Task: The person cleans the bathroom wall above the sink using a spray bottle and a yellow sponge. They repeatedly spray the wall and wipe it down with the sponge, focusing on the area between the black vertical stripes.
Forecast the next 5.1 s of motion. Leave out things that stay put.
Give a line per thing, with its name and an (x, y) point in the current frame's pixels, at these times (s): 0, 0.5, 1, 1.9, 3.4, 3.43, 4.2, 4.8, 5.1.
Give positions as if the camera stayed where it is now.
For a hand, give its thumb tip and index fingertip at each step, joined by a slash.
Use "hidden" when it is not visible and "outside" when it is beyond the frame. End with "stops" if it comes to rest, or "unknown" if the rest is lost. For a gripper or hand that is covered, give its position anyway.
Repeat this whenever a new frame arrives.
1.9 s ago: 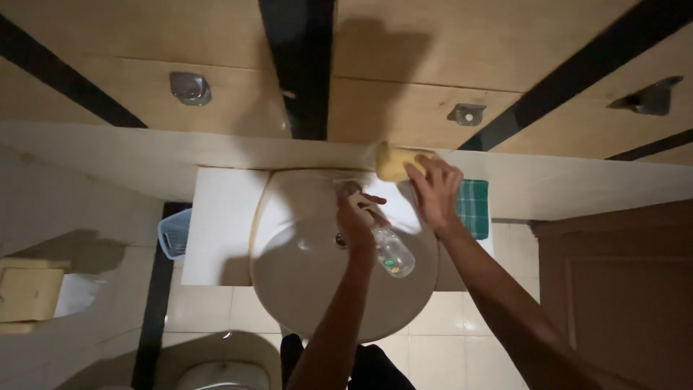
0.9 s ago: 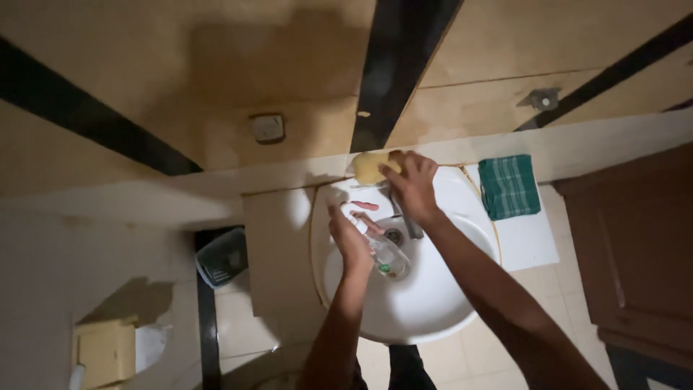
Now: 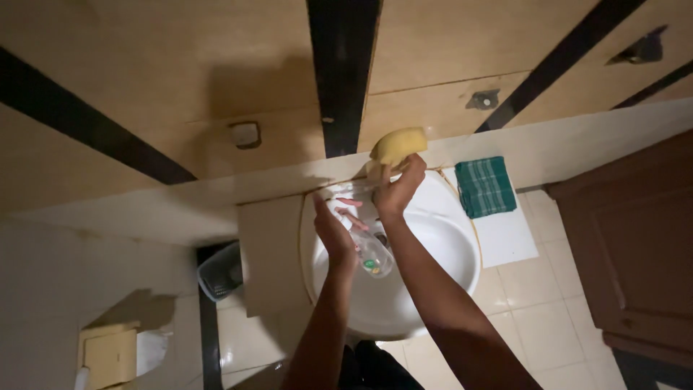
clear spray bottle with white trigger: (366, 243) (338, 244) (266, 247) (215, 253) (179, 239) (179, 240) (175, 231) (177, 123) (196, 128)
yellow sponge: (398, 147) (379, 154) (325, 163) (235, 158) (167, 125) (156, 109) (179, 156) (257, 83) outside
left hand: (315, 195)/(357, 205) (284, 197)/(317, 195) (223, 200)/(260, 208) (166, 213)/(211, 216) (109, 193)/(168, 197) (108, 192)/(168, 196) (103, 183)/(163, 187) (63, 35)/(148, 58) (71, 39)/(156, 61)
right hand: (386, 164)/(408, 152) (370, 169)/(381, 164) (313, 177)/(321, 177) (235, 164)/(247, 169) (203, 142)/(179, 119) (194, 131)/(169, 108) (206, 163)/(183, 144) (271, 123)/(278, 97) (256, 41)/outside

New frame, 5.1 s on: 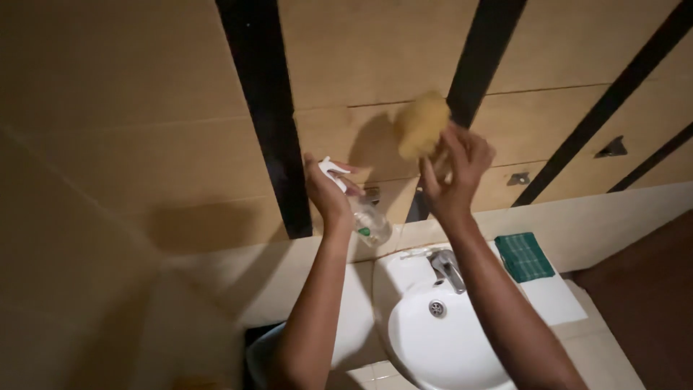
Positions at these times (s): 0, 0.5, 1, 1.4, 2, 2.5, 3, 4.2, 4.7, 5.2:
clear spray bottle with white trigger: (362, 209) (359, 228) (364, 235) (368, 234) (417, 220) (451, 218) (444, 232) (506, 188) (549, 156) (510, 175)
yellow sponge: (421, 125) (341, 153) (374, 98) (360, 177) (448, 70) (435, 170) (453, 124) (510, 170) (545, 153) (571, 92)
left hand: (305, 156)/(345, 169) (306, 184)/(344, 190) (312, 193)/(348, 198) (316, 193)/(351, 197) (378, 163)/(410, 177) (411, 156)/(445, 174) (405, 175)/(439, 190) (468, 123)/(497, 146) (536, 70)/(559, 104) (487, 104)/(512, 128)
right hand: (425, 158)/(444, 129) (369, 187)/(359, 154) (395, 124)/(394, 97) (391, 186)/(374, 170) (474, 100)/(477, 66) (456, 186)/(447, 164) (476, 145)/(479, 117) (523, 192)/(525, 164) (553, 183)/(567, 153) (579, 126)/(609, 85)

